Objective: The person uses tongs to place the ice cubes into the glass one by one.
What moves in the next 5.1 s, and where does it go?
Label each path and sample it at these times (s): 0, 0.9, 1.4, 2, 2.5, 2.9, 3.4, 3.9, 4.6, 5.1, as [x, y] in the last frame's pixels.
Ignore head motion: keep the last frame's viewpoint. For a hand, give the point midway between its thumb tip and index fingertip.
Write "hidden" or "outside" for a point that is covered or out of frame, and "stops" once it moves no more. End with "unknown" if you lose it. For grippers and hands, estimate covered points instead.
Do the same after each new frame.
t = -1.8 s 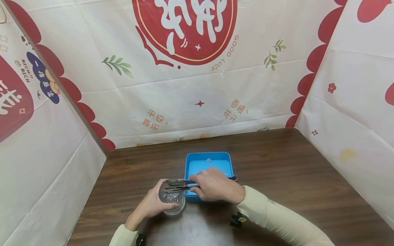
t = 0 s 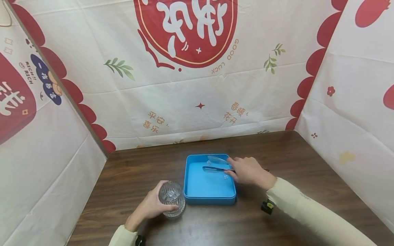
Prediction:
metal tongs: [235, 167] [229, 170] [230, 170] [231, 171] [231, 169] [233, 167] [231, 164] [222, 165] [204, 173] [201, 177]
clear ice cube: [211, 169] [211, 169] [211, 169] [210, 168] [209, 165] [208, 161] [203, 158] [192, 159] [173, 170] [169, 176]
right hand: [233, 167] [228, 171] [229, 172] [229, 173] [230, 170] [231, 168] [228, 166] [220, 168] [204, 178] [200, 182]

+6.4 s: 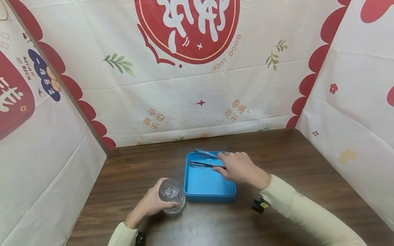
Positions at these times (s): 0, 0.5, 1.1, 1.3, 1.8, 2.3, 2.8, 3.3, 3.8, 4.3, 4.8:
metal tongs: [224, 163] [237, 164] [238, 163] [236, 162] [238, 165] [239, 164] [241, 164] [240, 164] [236, 161] [231, 161] [222, 162]
clear ice cube: [226, 174] [226, 174] [226, 174] [226, 174] [224, 174] [219, 171] [216, 167] [213, 164] [208, 161] [200, 161] [190, 163]
right hand: [222, 164] [237, 166] [244, 166] [244, 166] [242, 168] [243, 167] [241, 169] [239, 168] [234, 164] [227, 165] [219, 166]

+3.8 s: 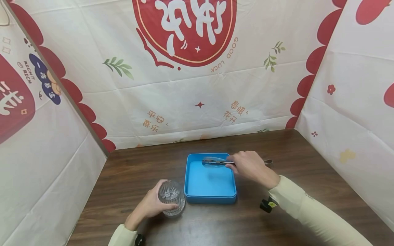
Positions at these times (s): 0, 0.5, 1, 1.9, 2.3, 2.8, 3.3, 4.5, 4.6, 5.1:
metal tongs: [235, 162] [229, 162] [221, 163] [203, 171] [201, 172] [218, 164] [230, 162] [230, 166] [230, 166] [227, 165]
clear ice cube: [207, 162] [199, 162] [189, 164] [173, 171] [172, 185] hidden hidden hidden hidden hidden
right hand: [233, 165] [226, 166] [217, 167] [203, 177] [199, 177] [215, 165] [227, 163] [229, 165] [230, 166] [225, 166]

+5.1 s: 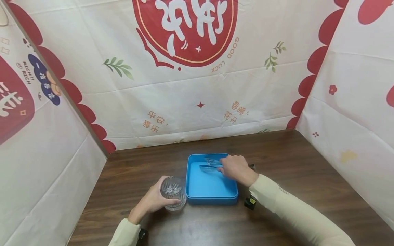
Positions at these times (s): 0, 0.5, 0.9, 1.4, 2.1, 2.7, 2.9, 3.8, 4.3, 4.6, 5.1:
metal tongs: [228, 166] [228, 167] [227, 168] [228, 170] [231, 168] [232, 161] [229, 160] [208, 170] [204, 174] [205, 173] [225, 164]
clear ice cube: [209, 163] [209, 164] [207, 165] [208, 165] [207, 162] [202, 154] [198, 153] [174, 167] [174, 185] hidden hidden
right hand: [226, 167] [228, 171] [227, 171] [229, 172] [229, 169] [228, 162] [224, 161] [205, 174] [202, 180] [201, 174] [223, 163]

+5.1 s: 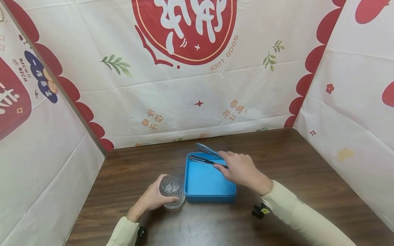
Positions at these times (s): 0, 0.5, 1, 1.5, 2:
metal tongs: [223, 162] [248, 155] [258, 157] [259, 160] [259, 163]
right hand: [222, 161] [249, 155] [260, 156] [262, 159] [262, 161]

